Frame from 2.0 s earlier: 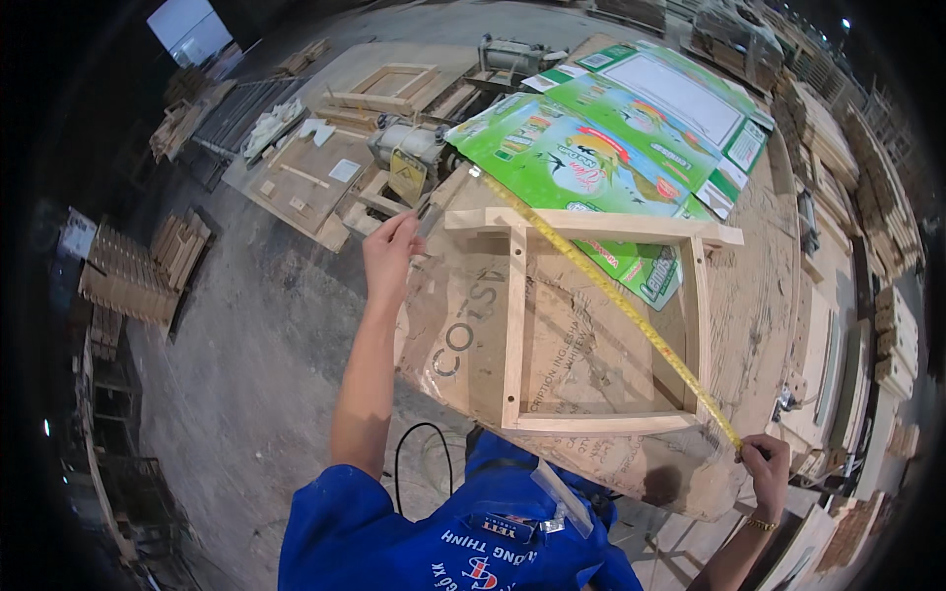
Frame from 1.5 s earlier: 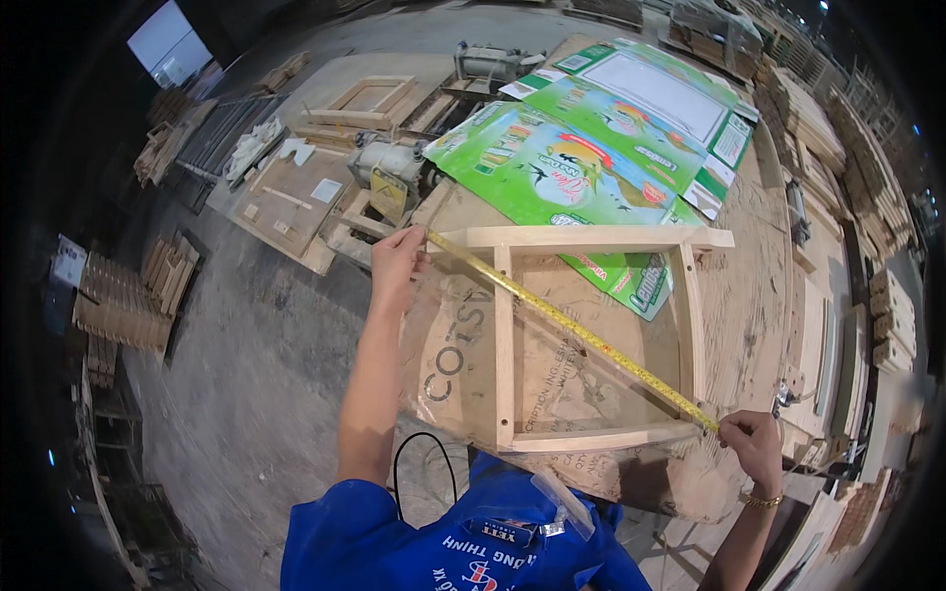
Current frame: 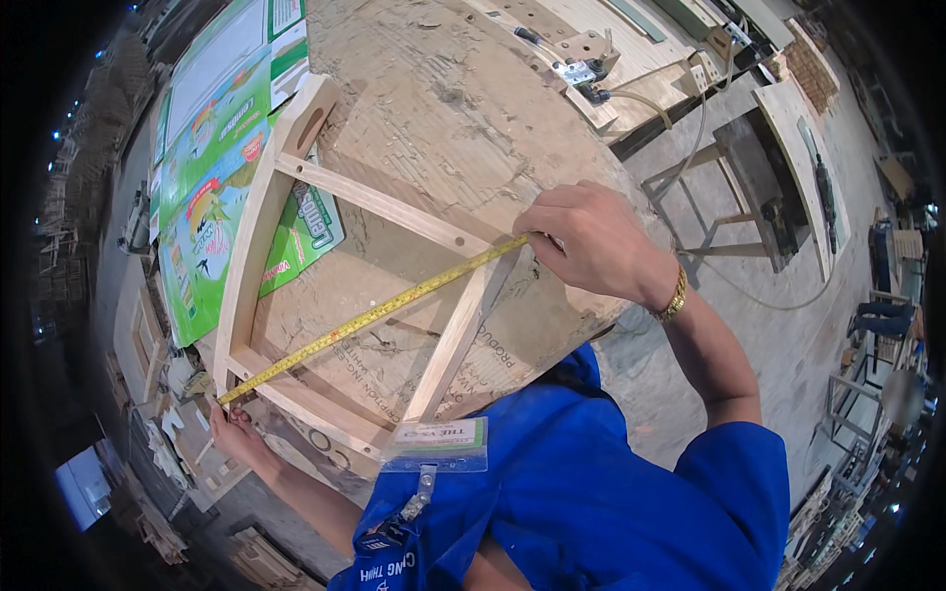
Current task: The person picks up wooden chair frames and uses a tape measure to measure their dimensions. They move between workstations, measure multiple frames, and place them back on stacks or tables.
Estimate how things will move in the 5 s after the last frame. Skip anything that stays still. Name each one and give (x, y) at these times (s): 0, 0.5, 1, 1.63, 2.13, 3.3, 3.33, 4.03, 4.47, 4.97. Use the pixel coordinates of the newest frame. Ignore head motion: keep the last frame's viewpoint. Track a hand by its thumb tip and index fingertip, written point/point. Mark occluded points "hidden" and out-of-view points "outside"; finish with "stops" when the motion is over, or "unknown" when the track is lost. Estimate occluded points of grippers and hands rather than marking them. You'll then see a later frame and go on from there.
yellow tape measure: (378, 312) (374, 312) (373, 312) (375, 313) (362, 351) (370, 309) (370, 309) (371, 310) (367, 315) (526, 277)
left hand: (211, 403)/(217, 401) (211, 404)/(216, 400) (211, 403)/(215, 400) (216, 402)/(219, 398) (221, 398)/(223, 394) (215, 400)/(217, 398) (215, 400)/(217, 398) (213, 400)/(218, 400) (219, 403)/(224, 402) (232, 396)/(231, 386)
right hand: (545, 237)/(532, 231) (543, 237)/(535, 233) (542, 236)/(530, 231) (543, 236)/(536, 232) (579, 278)/(564, 271) (545, 233)/(536, 229) (545, 233)/(535, 229) (541, 242)/(534, 233) (545, 241)/(537, 236) (529, 277)/(505, 245)

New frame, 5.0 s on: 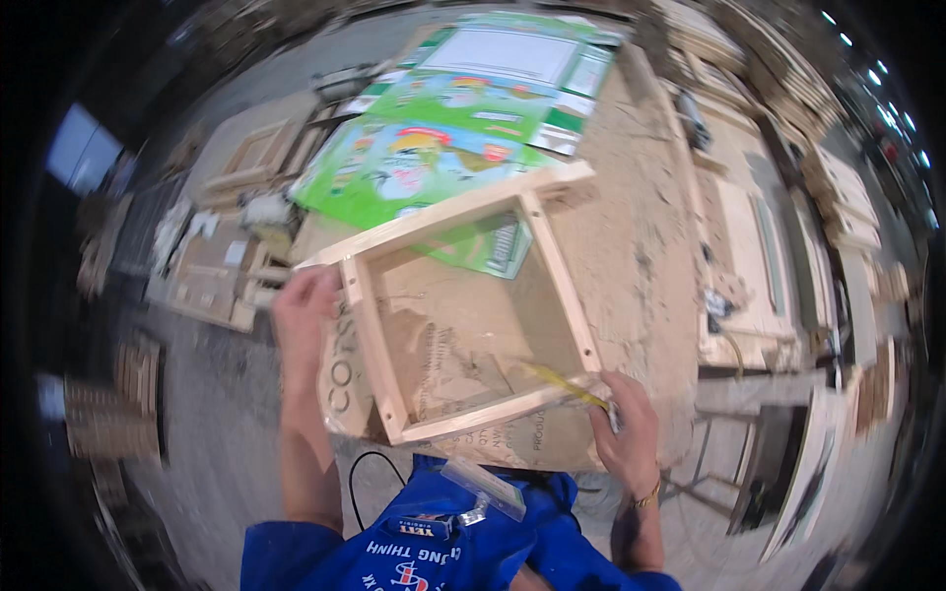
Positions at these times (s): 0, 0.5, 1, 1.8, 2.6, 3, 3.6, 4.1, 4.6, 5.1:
yellow tape measure: (603, 406) (636, 407) (322, 420) (142, 377) hidden hidden hidden hidden hidden (80, 287)
wooden chair frame: (461, 303) (463, 303) (305, 355) hidden hidden hidden hidden hidden hidden hidden
wooden chair frame: hidden hidden hidden hidden (67, 390) (67, 390) (67, 390) (66, 381) (64, 375) (72, 302)
left hand: (330, 278)/(331, 270) (408, 347)/(380, 323) (257, 444)/(255, 425) (239, 475)/(246, 476) (147, 426)/(152, 427) (157, 456)/(161, 457) (96, 383)/(98, 384) (68, 375)/(68, 379) (70, 371)/(70, 375) (72, 329)/(71, 328)
right hand: (602, 408)/(610, 378) (639, 383)/(641, 370) (310, 385)/(298, 383) (139, 376)/(142, 377) (176, 363)/(179, 360) (124, 367)/(128, 364) (131, 351)/(135, 349) (117, 329)/(121, 329) (119, 325)/(124, 324) (79, 288)/(80, 280)

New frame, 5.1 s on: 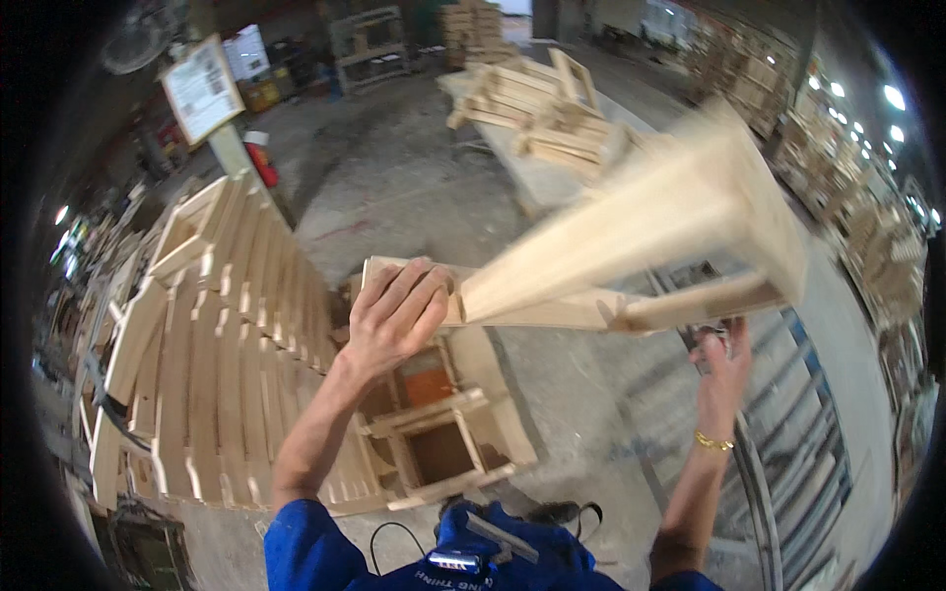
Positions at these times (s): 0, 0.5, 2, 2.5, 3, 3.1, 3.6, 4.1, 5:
yellow tape measure: (712, 332) (741, 504) (766, 445) (759, 392) (728, 366) (722, 365) (736, 384) (747, 398) (747, 398)
wooden chair frame: (606, 259) (766, 425) (750, 402) stops
left hand: (430, 296)/(434, 291) (734, 387)/(744, 381) (701, 366)/(708, 355) (751, 383)/(747, 386) (692, 344)/(686, 344) (687, 341)/(681, 340) (682, 324)/(676, 322) stops
right hand: (710, 333)/(727, 303) (758, 495)/(759, 484) (770, 432)/(765, 437) (761, 392)/(764, 377) (754, 376)/(753, 379) (748, 377)/(747, 381) (776, 407)/(776, 407) (796, 418)/(796, 420) (795, 419)/(795, 421)

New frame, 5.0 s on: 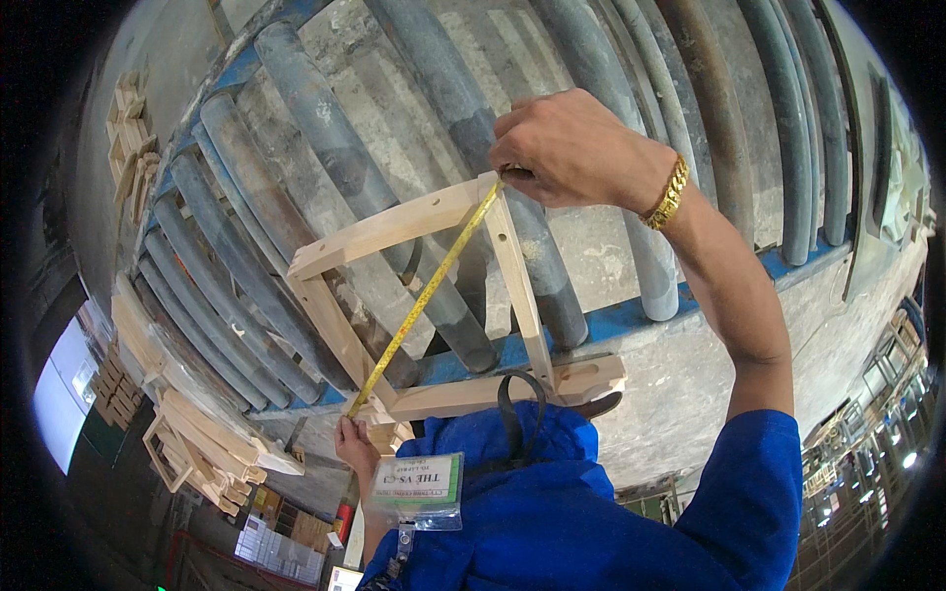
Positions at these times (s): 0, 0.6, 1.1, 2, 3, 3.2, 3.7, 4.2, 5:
yellow tape measure: (430, 288) (432, 287) (430, 283) (527, 405) (537, 343) (538, 332) (410, 265) (411, 267) (445, 379)
left hand: (341, 417)/(342, 412) (341, 418)/(341, 413) (343, 414)/(347, 408) (532, 418)/(549, 382) (623, 383)/(615, 371) (445, 357)/(439, 342) (297, 279)/(298, 287) (297, 276)/(303, 283) (405, 421)/(405, 406)
right hand: (516, 171)/(525, 163) (515, 173)/(522, 163) (515, 173)/(521, 164) (544, 393)/(524, 381) (644, 369)/(640, 365) (660, 368)/(653, 367) (672, 380)/(664, 384) (668, 382)/(660, 389) (563, 365)/(568, 355)

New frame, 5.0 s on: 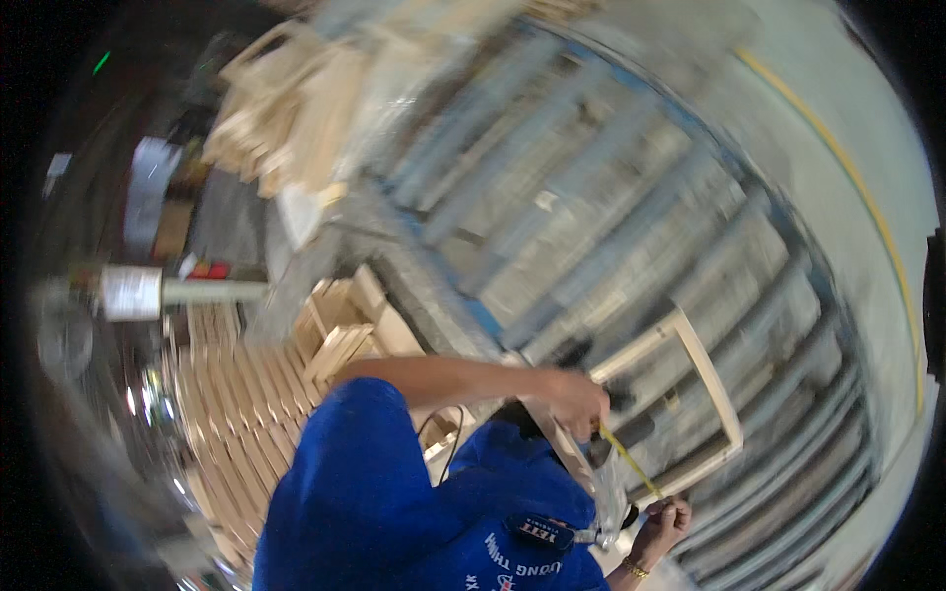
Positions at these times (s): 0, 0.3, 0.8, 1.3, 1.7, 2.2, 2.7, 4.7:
yellow tape measure: (618, 446) (553, 437) (381, 370) (287, 292) (261, 278) (267, 310) (234, 248) (195, 135)
wooden chair frame: hidden hidden hidden hidden hidden hidden (247, 98) (219, 110)
left hand: (581, 438)/(580, 426) (536, 446)/(534, 444) (370, 379)/(381, 384) (284, 297)/(293, 291) (261, 281)/(267, 273) (261, 308)/(269, 305) (231, 250)/(235, 248) (193, 120)/(199, 111)
right hand: (666, 507)/(668, 505) (573, 436)/(574, 430) (395, 343)/(397, 346) (290, 295)/(291, 285) (259, 281)/(265, 279) (268, 296)/(274, 297) (235, 248)/(239, 247) (200, 140)/(194, 140)

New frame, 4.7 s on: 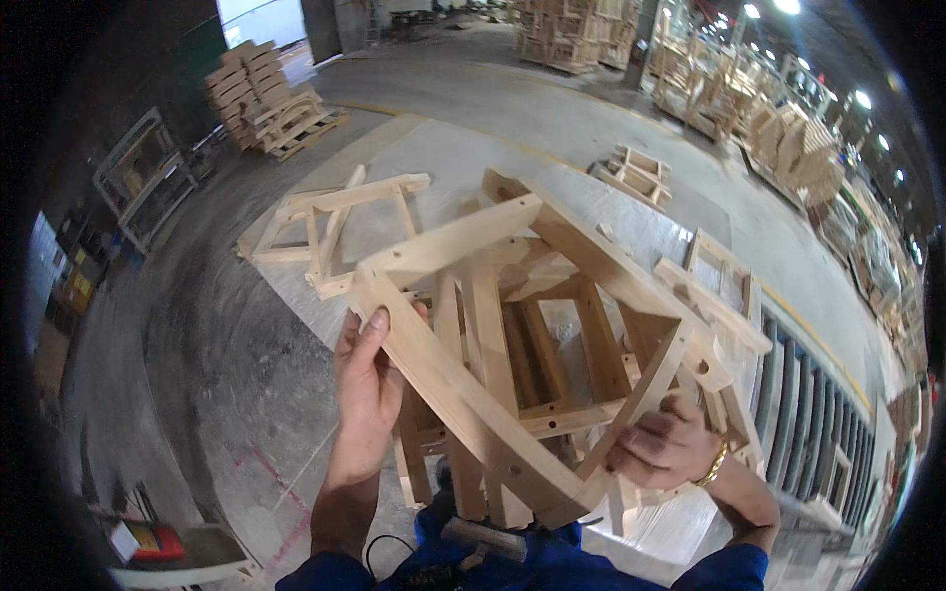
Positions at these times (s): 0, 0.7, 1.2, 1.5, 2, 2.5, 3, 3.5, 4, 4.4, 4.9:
yellow tape measure: (650, 436) (783, 253) (765, 257) hidden hidden hidden hidden hidden hidden (633, 498) (642, 465)
wooden chair frame: (532, 340) (680, 214) (682, 224) (726, 237) (739, 344) (711, 369) (719, 369) stops
wooden chair frame: (547, 347) (547, 347) (547, 347) (547, 347) (554, 346) (556, 334) (560, 331) (553, 366) (554, 361) (561, 370) (578, 357)
left hand: (376, 310)/(385, 284) (491, 270)/(503, 260) (524, 384)/(526, 377) (508, 381)/(505, 355) (501, 335)/(478, 304) (472, 325)/(468, 288) (433, 353)/(415, 258) (440, 387)/(426, 294) (450, 408)/(418, 295) (482, 333)/(481, 271) (627, 440)/(629, 422)
right hand: (620, 452)/(616, 451) (776, 234)/(777, 218) (770, 224)/(762, 228) (809, 246)/(815, 249) (806, 358)/(803, 364) (760, 410)/(749, 423) (744, 449)/(737, 419) (663, 517)/(659, 483) (620, 516)/(626, 491) (654, 482)/(637, 467) (624, 469)/(671, 401)

